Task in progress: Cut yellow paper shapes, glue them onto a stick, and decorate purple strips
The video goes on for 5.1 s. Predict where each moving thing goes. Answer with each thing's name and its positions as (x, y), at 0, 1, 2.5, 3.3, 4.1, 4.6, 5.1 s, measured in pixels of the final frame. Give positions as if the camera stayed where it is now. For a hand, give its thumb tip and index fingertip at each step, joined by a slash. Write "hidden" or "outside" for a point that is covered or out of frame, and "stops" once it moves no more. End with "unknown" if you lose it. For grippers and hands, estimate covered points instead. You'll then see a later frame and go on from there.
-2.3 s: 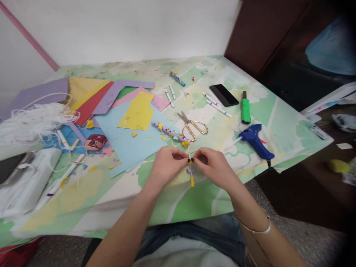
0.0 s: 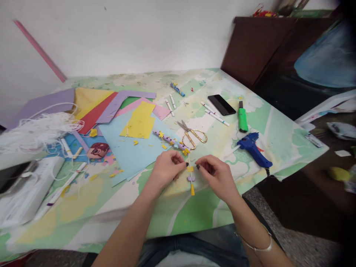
decorated purple paper stick with string and tassel: (171, 142) (170, 142) (187, 151) (171, 152) (174, 144) (173, 138) (171, 131)
left hand: (186, 165)/(184, 165) (126, 147)/(126, 142) (184, 150)/(186, 151) (182, 161)/(180, 163) (185, 157)/(184, 160) (180, 150)/(183, 151) (173, 145)/(176, 145)
right hand: (201, 167)/(196, 166) (192, 186)/(189, 172) (193, 169)/(191, 166) (195, 171)/(195, 176) (208, 179)/(206, 178) (206, 169)/(199, 162) (189, 162)/(189, 164)

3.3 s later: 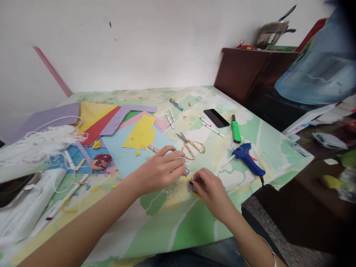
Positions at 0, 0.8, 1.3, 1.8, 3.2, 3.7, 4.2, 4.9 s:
decorated purple paper stick with string and tassel: (172, 162) (175, 154) (174, 149) (172, 143) (178, 149) stops
left hand: (183, 170)/(181, 173) (186, 167)/(185, 169) (181, 160)/(184, 161) (173, 156)/(176, 156) (181, 171)/(172, 170) (181, 174)/(172, 172) stops
right hand: (195, 181)/(195, 185) (207, 187)/(205, 186) (205, 178)/(199, 172) (189, 171)/(189, 173) (182, 176)/(184, 168) (183, 175)/(185, 168) (178, 169)/(181, 173) (181, 166)/(183, 174)

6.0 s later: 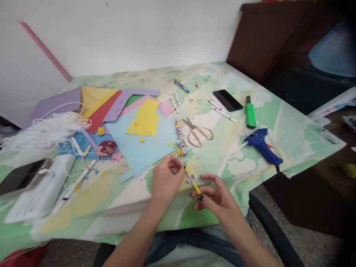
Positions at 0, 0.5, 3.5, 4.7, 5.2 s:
blue hot glue gun: (263, 145) (263, 145) (290, 142) (242, 221) (242, 220)
small yellow paper star: hidden hidden (166, 171) (181, 195) (182, 194)
left hand: (182, 168)/(180, 167) (180, 173)/(183, 172) (161, 173)/(165, 175) (171, 211)/(177, 205) (172, 211)/(178, 205)
right hand: (200, 192)/(203, 179) (202, 210)/(209, 210) (279, 155)/(279, 145) (238, 233)/(226, 217) (235, 227)/(229, 227)

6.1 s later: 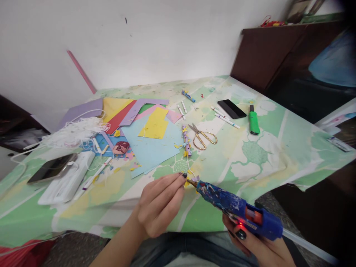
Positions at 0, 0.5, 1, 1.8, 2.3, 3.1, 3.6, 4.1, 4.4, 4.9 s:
blue hot glue gun: (240, 210) (252, 212) (264, 214) (264, 156) (265, 159) stops
small yellow paper star: (187, 183) (187, 184) (185, 182) (187, 180) (191, 176) (192, 172) stops
left hand: (177, 197)/(185, 192) (180, 198)/(185, 193) (176, 196)/(183, 190) (180, 185)/(184, 186) (188, 180)/(187, 178) (191, 178)/(188, 169) (188, 172)/(185, 162) stops

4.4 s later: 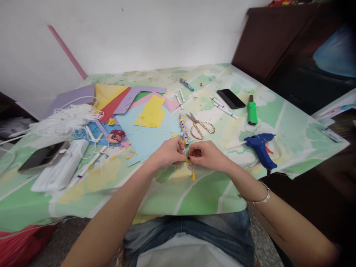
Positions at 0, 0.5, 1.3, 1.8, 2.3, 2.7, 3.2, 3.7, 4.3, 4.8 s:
decorated purple paper stick with string and tassel: (184, 131) (184, 131) (184, 130) (185, 128) (185, 124) (188, 125) (186, 128) stops
small yellow paper star: (188, 160) (188, 160) (187, 159) (188, 143) (186, 139) (189, 143) (187, 149) (187, 151) stops
left hand: (184, 159)/(184, 150) (183, 159)/(184, 150) (183, 157)/(184, 150) (189, 142)/(186, 148) (190, 141)/(188, 144) (189, 144)/(189, 145) (186, 150)/(185, 151) (187, 153)/(186, 153) stops
right hand: (193, 158)/(191, 160) (192, 159)/(190, 160) (192, 159)/(190, 160) (189, 144)/(190, 145) (187, 138)/(190, 141) (195, 145)/(192, 145) (194, 147)/(189, 150) (193, 153)/(189, 154) (191, 153)/(191, 156) (188, 153)/(190, 155)

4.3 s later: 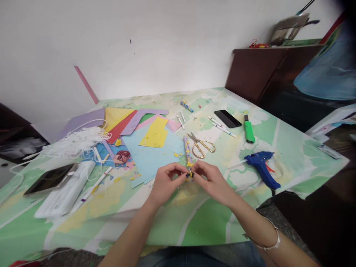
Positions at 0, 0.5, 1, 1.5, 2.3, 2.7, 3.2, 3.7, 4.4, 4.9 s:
left hand: (190, 174)/(188, 173) (191, 175)/(186, 174) (192, 173)/(185, 171) (191, 171)/(185, 170) (192, 173)/(184, 172) (191, 174)/(186, 172) (190, 175)/(191, 176) (191, 176)/(193, 178) (189, 169)/(192, 170) (190, 169)/(192, 170)
right hand: (193, 174)/(194, 176) (190, 174)/(192, 176) (192, 174)/(193, 177) (193, 175)/(193, 175) (194, 174)/(194, 175) (193, 174)/(194, 175) (197, 174)/(198, 172) (197, 174)/(197, 174) (199, 167)/(196, 169) (194, 168)/(197, 168)

